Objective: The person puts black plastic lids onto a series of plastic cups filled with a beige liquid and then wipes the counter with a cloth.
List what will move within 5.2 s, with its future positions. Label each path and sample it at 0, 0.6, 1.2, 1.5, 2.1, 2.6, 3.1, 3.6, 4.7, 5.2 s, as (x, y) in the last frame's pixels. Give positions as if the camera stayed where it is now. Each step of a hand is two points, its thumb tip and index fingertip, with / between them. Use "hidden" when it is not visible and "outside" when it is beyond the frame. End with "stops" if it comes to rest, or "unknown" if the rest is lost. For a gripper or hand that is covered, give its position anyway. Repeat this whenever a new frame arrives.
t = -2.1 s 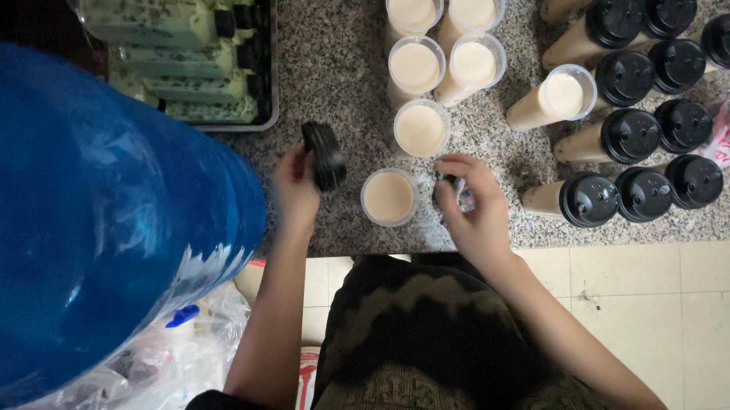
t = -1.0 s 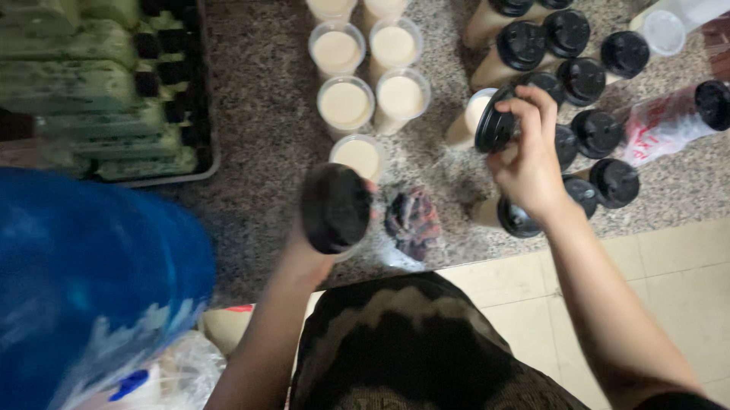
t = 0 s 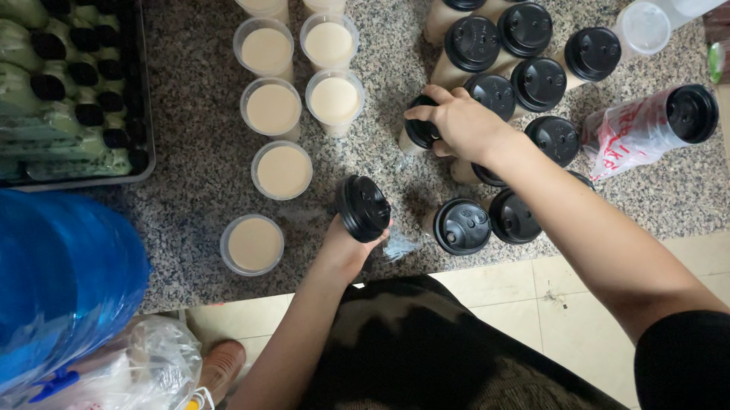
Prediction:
stack of black plastic lids: (364, 207) (352, 208) (351, 209) (355, 208) (361, 213) (291, 224) (323, 232) (324, 234) (330, 258) (327, 272)
black plastic lid: (425, 122) (416, 138) (433, 159) (444, 165) (426, 172) stops
black plastic lid: hidden hidden hidden hidden hidden (356, 205) (364, 190) (370, 204) (368, 212) (376, 193)
plastic cup of beige drink: (414, 136) (405, 150) (418, 167) (428, 172) (418, 177) stops
left hand: (377, 208)/(380, 199) (367, 210)/(372, 203) (360, 201)/(372, 194) (376, 211)/(377, 193) (351, 195)/(350, 174) (291, 207)/(275, 189) (332, 212)/(333, 194) (326, 194)/(341, 201) (351, 203)/(353, 205) (357, 208)/(361, 207)
right hand: (443, 156)/(406, 115) (413, 166)/(390, 143) (444, 188)/(411, 152) (455, 191)/(422, 159) (368, 240)/(361, 177) (365, 238)/(359, 178) (380, 217)/(363, 162) (385, 226)/(369, 172) (385, 234)/(372, 178) (384, 221)/(381, 163)

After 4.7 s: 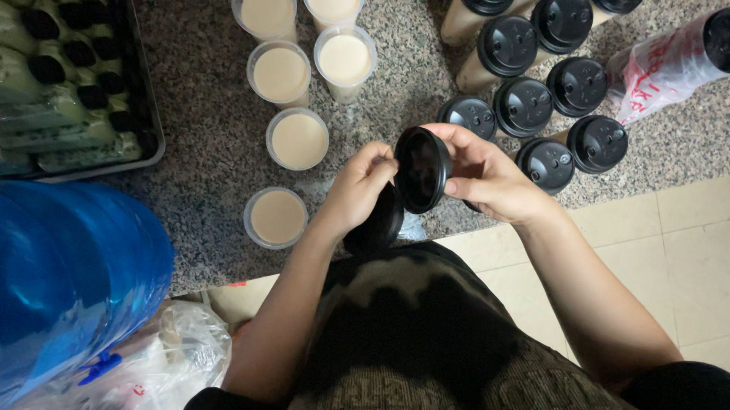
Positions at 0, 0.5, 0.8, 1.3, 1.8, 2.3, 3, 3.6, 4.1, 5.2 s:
stack of black plastic lids: (376, 223) (383, 237) (393, 234) (371, 208) (346, 221) (346, 218) (350, 216) (347, 214) (350, 210) (410, 208)
black plastic lid: (421, 170) (425, 148) (429, 137) (448, 102) (376, 48) (379, 47) (384, 53) (379, 53) (387, 58) (468, 58)
black plastic lid: hidden hidden hidden (395, 114) (354, 136) (358, 137) (364, 138) (368, 138) (377, 138) (443, 143)
plastic cup of beige drink: (344, 64) (344, 64) (344, 64) (344, 64) (371, 67) (370, 67) (375, 72) (373, 73) (375, 74) (455, 78)
left hand: (394, 164)/(395, 166) (409, 167)/(411, 166) (416, 165)/(415, 165) (369, 137)/(370, 132) (321, 161)/(334, 152) (323, 158)/(340, 153) (327, 155)/(346, 149) (331, 152)/(350, 146) (339, 152)/(358, 146) (408, 153)/(419, 147)
right hand: (443, 191)/(421, 133) (438, 178)/(430, 115) (437, 168)/(436, 106) (455, 137)/(462, 71) (410, 69)/(359, 44) (397, 73)/(354, 10) (405, 83)/(366, 25) (390, 82)/(360, 37) (398, 95)/(370, 50) (485, 83)/(454, 49)

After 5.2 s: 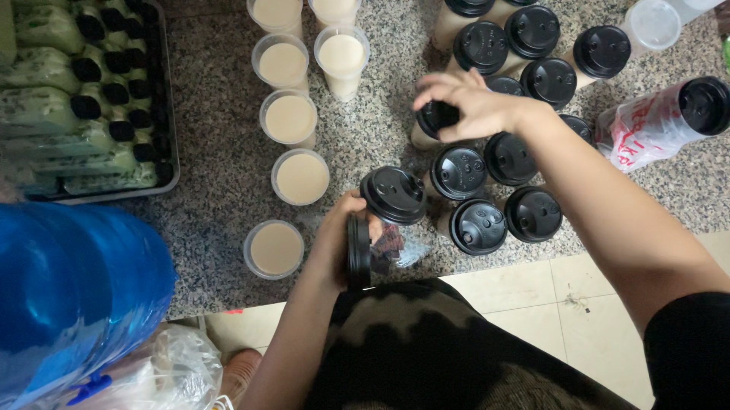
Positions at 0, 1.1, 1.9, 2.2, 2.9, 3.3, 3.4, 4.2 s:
stack of black plastic lids: (358, 252) (381, 231) (363, 202) (367, 199) (385, 206) (402, 205) (402, 205) (381, 187)
black plastic lid: (439, 116) hidden (465, 107) stops
black plastic lid: (394, 195) (391, 95) (353, 38) (354, 37) (413, 45) (444, 49) (444, 50) (451, 52)
plastic cup of beige drink: (425, 133) hidden (440, 126) stops
plastic cup of beige drink: (342, 61) (342, 61) (348, 60) (351, 61) (403, 66) (431, 73) stops
left hand: (359, 201)/(373, 196) (368, 174)/(363, 161) (342, 154)/(356, 146) (347, 149)/(362, 144) (369, 153)/(380, 149) (388, 156)/(400, 154) (388, 157)/(401, 154) (331, 154)/(352, 152)
right hand: (444, 141)/(415, 110) (396, 114)/(402, 63) (373, 64)/(337, 23) (372, 68)/(334, 32) (417, 82)/(389, 42) (454, 85)/(420, 56) (450, 85)/(419, 57) (398, 191)/(372, 150)

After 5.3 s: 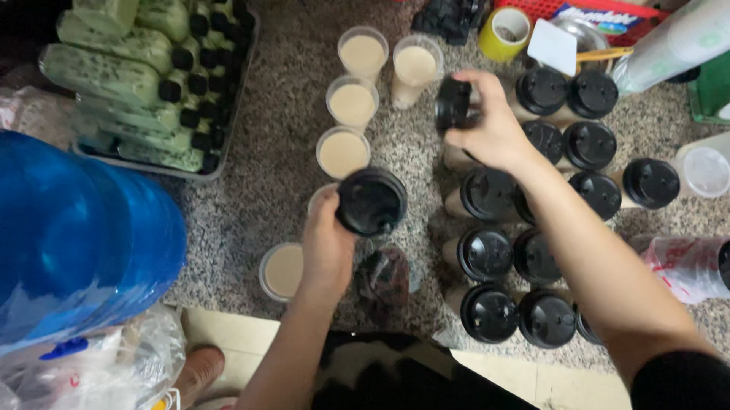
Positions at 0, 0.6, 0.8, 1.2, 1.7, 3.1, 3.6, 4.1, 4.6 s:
stack of black plastic lids: (372, 202) (374, 205) (378, 204) (383, 209) (392, 217) hidden hidden hidden hidden
black plastic lid: (453, 106) (418, 62) (418, 60) (418, 66) (455, 78) (494, 76) stops
black plastic lid: hidden hidden hidden hidden hidden (379, 175) (355, 180) (391, 39) (372, 42)
plastic cup of beige drink: (413, 69) (410, 83) (410, 82) (412, 85) (443, 95) (467, 103) stops
left hand: (327, 196)/(341, 187) (335, 188)/(356, 182) (340, 186)/(359, 181) (347, 187)/(368, 184) (358, 192)/(377, 189) (356, 196)/(359, 186) (351, 197)/(341, 178) (352, 182)/(319, 147) (355, 177)/(341, 150)
right hand: (449, 134)/(457, 77) (430, 85)/(406, 42) (425, 81)/(402, 40) (425, 83)/(404, 47) (474, 102)/(442, 70) (406, 153)/(385, 170) (372, 165)/(361, 176) (382, 63)/(400, 5) (386, 62)/(357, 15)

